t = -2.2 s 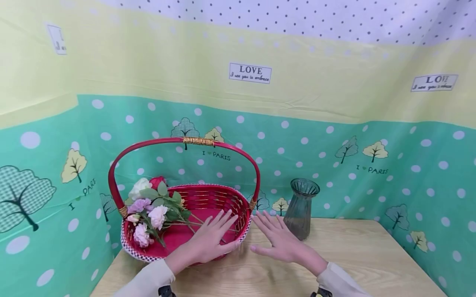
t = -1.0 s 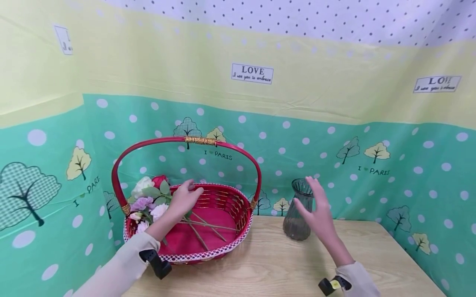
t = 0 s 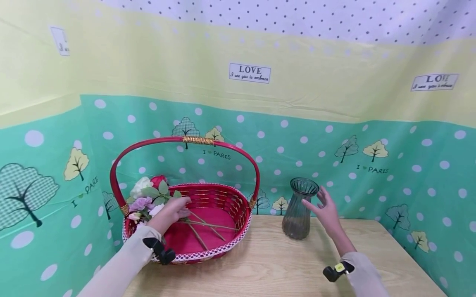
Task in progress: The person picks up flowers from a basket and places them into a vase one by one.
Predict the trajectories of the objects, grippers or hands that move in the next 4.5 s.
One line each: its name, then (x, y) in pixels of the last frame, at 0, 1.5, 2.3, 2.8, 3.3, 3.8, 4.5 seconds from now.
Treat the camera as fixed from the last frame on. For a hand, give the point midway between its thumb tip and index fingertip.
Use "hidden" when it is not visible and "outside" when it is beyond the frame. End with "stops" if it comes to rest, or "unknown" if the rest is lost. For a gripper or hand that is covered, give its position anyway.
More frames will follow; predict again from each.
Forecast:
ribbed gray glass vase: (299, 209) (298, 209) (281, 221) (274, 224) stops
right hand: (313, 193) (302, 207) (284, 218) (276, 222) stops

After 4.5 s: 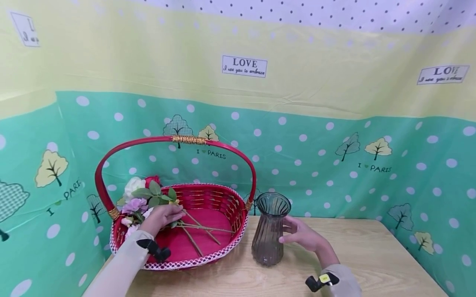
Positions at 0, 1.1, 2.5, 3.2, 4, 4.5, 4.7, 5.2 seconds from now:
white rose with leafy stem: (163, 199) (169, 197) (184, 190) (191, 190) (194, 180) (194, 169) (195, 168) (198, 163)
left hand: (178, 209) (178, 205) (186, 196) (188, 198) (193, 183) (194, 173) (195, 170) (200, 167)

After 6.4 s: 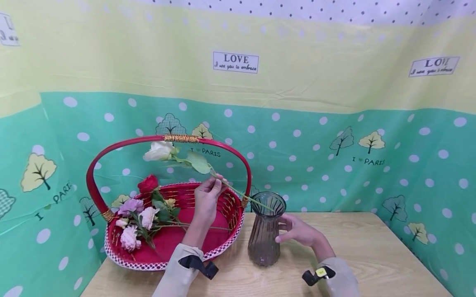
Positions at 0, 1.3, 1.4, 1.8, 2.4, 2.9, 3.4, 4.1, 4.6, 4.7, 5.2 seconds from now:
white rose with leafy stem: (209, 171) (220, 172) (223, 173) (229, 176) (240, 178) (246, 179) (248, 179) (253, 185) (257, 192) (256, 193) (253, 196)
left hand: (219, 179) (235, 183) (236, 184) (241, 187) (249, 190) (252, 191) (250, 186) (256, 193) (254, 192) (254, 192) (251, 195)

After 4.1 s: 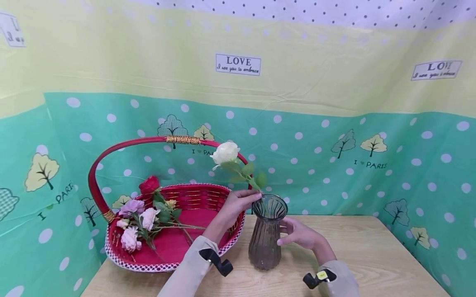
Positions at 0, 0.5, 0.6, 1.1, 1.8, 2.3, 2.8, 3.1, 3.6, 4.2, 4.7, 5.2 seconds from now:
white rose with leafy stem: (254, 186) (258, 194) (258, 195) (254, 198) stops
left hand: (258, 195) (255, 194) (255, 194) (252, 197) (243, 196) (239, 200) (222, 203) (207, 206) (183, 216) (170, 225) stops

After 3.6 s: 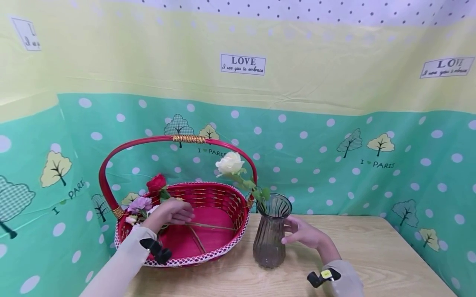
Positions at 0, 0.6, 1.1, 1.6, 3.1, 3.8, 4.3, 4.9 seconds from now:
pale pink flower sprig: (158, 222) (158, 222) (158, 222) (161, 218) (165, 213) (164, 212) (165, 211) (174, 204)
left hand: (189, 213) (176, 222) (175, 225) (177, 224) (187, 211) (188, 213) (188, 209) (189, 205)

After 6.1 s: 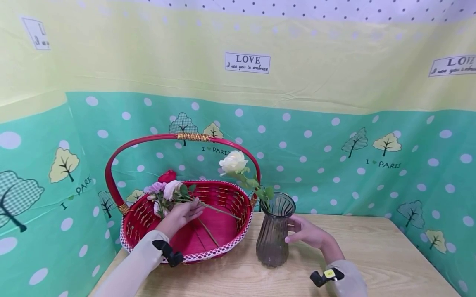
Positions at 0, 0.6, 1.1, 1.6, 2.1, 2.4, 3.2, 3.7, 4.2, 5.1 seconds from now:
pale pink flower sprig: (181, 201) (181, 200) (184, 202) (195, 201) (207, 205) (207, 206) (209, 208) (216, 213) (219, 210) (221, 201)
left hand: (196, 202) (197, 201) (202, 205) (205, 204) (211, 211) (212, 214) (217, 217) (219, 224) (221, 225) (219, 220)

